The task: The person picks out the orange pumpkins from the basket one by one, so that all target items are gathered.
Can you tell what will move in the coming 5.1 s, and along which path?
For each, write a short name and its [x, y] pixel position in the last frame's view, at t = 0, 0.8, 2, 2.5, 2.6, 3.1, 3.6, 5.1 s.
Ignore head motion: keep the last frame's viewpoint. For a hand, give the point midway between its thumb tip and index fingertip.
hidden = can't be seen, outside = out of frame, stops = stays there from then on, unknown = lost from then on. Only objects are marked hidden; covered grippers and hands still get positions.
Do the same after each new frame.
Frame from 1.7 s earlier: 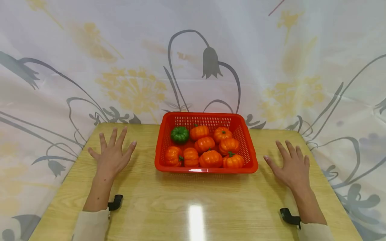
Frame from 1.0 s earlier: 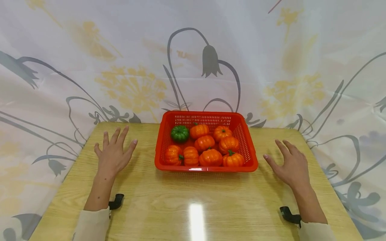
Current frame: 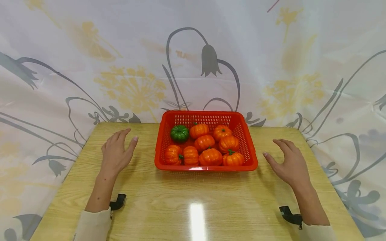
left hand: [136, 133] [151, 131] [166, 126] stops
right hand: [270, 147] [261, 145] [238, 147] [233, 149] [234, 149] [230, 155] [230, 159] [231, 158]

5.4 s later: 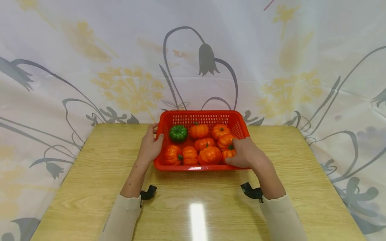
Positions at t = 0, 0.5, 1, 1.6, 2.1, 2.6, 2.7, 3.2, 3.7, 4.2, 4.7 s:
small orange pumpkin: [229, 156] [235, 152] [240, 145] [251, 128] [256, 125] [257, 128] [256, 129] [254, 133] stops
right hand: [231, 154] [237, 151] [240, 143] [252, 127] [258, 125] [258, 128] [257, 129] [256, 133] [256, 133] [263, 132] [261, 126]

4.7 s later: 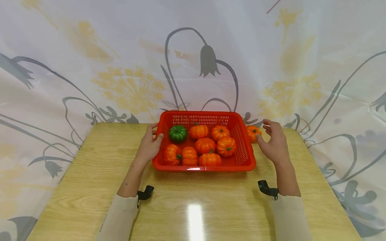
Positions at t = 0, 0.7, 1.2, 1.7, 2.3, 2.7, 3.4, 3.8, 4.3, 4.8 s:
small orange pumpkin: [226, 147] [226, 147] [226, 147] [226, 147] [225, 147] [225, 147] [224, 147] [225, 145] [227, 143] [232, 137]
right hand: [260, 128] [244, 132] [231, 141] [227, 145] [225, 145] [225, 145] [225, 145] [225, 143] [227, 142] [234, 135]

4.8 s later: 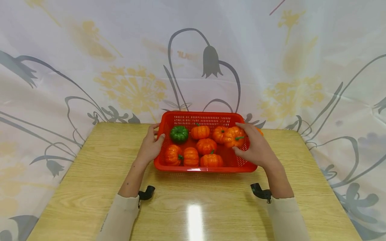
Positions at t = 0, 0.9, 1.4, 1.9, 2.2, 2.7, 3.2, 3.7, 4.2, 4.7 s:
small orange pumpkin: [234, 138] [248, 132] [259, 128] [266, 127] [271, 127] [274, 131] [274, 135] stops
right hand: [236, 136] [251, 130] [262, 127] [271, 126] [275, 126] [280, 130] [280, 134] stops

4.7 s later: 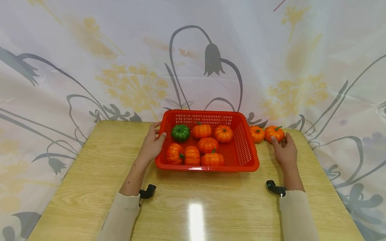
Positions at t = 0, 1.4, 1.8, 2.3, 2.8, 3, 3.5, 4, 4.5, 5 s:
small orange pumpkin: [213, 159] [213, 159] [213, 159] [213, 159] [213, 159] [213, 159] [211, 160] [213, 159] [219, 157] [224, 154]
right hand: [282, 134] [263, 124] [245, 129] [227, 138] [217, 148] [216, 152] [215, 158] [216, 156] [222, 152] [227, 149]

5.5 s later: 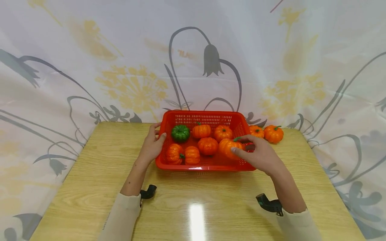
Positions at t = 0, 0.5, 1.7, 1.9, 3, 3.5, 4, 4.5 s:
small orange pumpkin: [231, 149] [246, 142] [277, 137] [284, 135] [296, 132] [294, 133] stops
right hand: [235, 145] [250, 140] [282, 135] [289, 134] [300, 131] [298, 132] [297, 135] [296, 136]

